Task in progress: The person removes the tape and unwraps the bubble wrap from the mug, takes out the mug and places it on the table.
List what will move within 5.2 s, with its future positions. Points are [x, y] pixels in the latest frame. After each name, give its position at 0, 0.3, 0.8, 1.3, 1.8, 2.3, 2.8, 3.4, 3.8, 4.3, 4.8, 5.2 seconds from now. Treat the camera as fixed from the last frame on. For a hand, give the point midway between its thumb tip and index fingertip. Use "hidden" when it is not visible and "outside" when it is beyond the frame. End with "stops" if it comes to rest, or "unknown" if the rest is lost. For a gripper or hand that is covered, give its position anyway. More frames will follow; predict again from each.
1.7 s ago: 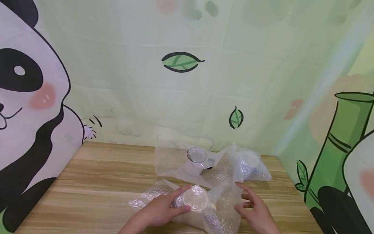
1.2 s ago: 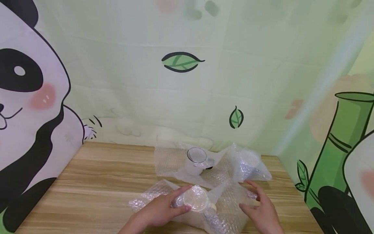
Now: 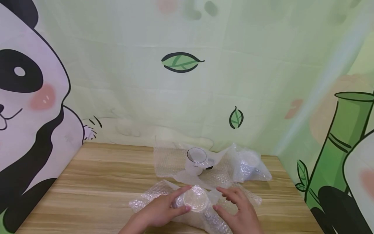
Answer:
left hand: [189, 190] [189, 190] [189, 190] [189, 191] [189, 191] [189, 190] [189, 190] [189, 190] [188, 190] [185, 183] [182, 181] [179, 183]

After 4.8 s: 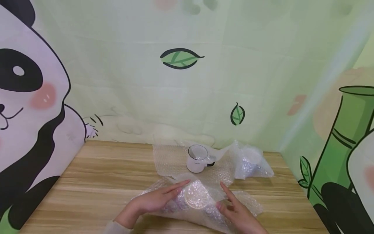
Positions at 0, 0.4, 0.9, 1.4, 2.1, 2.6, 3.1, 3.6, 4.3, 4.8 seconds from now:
clear bubble wrap sheet: [197, 205] [197, 206] [197, 209] [197, 210] [197, 211] stops
left hand: [183, 179] [180, 180] [178, 186] [178, 191] [174, 201] [177, 206] stops
right hand: [214, 186] [215, 188] [215, 191] [215, 195] [216, 202] [213, 206] stops

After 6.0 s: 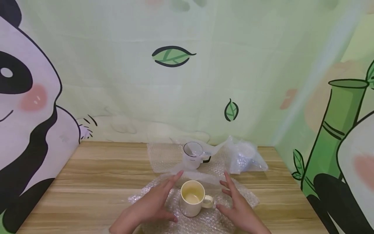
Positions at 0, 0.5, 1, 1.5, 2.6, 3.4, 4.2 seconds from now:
right hand: [215, 182] [210, 188] [207, 192] stops

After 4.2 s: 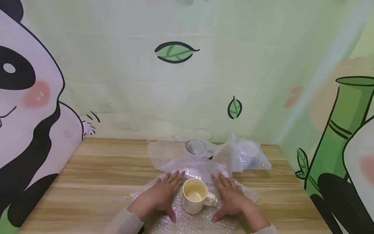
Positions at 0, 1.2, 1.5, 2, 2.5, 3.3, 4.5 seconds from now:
cream yellow mug: [195, 196] [195, 196] [194, 196] [195, 196] [194, 196] [193, 192] [159, 165]
left hand: [178, 189] [189, 187] [192, 189] [194, 189] [195, 188] [192, 184] [162, 157]
right hand: [209, 190] [207, 185] [207, 188] [205, 191] [205, 191] [203, 187] [171, 159]

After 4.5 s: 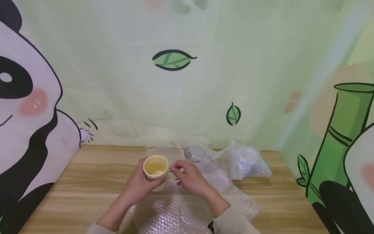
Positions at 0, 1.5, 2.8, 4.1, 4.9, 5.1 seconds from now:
cream yellow mug: [157, 172] [126, 161] [121, 161] stops
left hand: [160, 164] [130, 152] [126, 152] [125, 152] [145, 156] [152, 158]
right hand: [169, 166] [145, 159] [139, 165] [139, 168] [150, 170] [155, 170]

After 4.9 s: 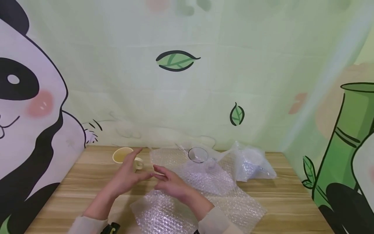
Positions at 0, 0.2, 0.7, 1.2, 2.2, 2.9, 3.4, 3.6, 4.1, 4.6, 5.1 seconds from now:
clear bubble wrap sheet: [198, 204] [198, 204] [198, 204] [198, 204] [198, 204] [198, 205] [196, 205] [196, 206] [193, 209] stops
left hand: [149, 156] [156, 159] [172, 162] [178, 164] [192, 197] [192, 216] [190, 218] [190, 219] [187, 222] [182, 228] [176, 216]
right hand: [154, 171] [159, 171] [177, 168] [201, 166] [219, 166] [215, 166] [216, 170] [219, 173] [225, 184] [229, 198] [226, 187]

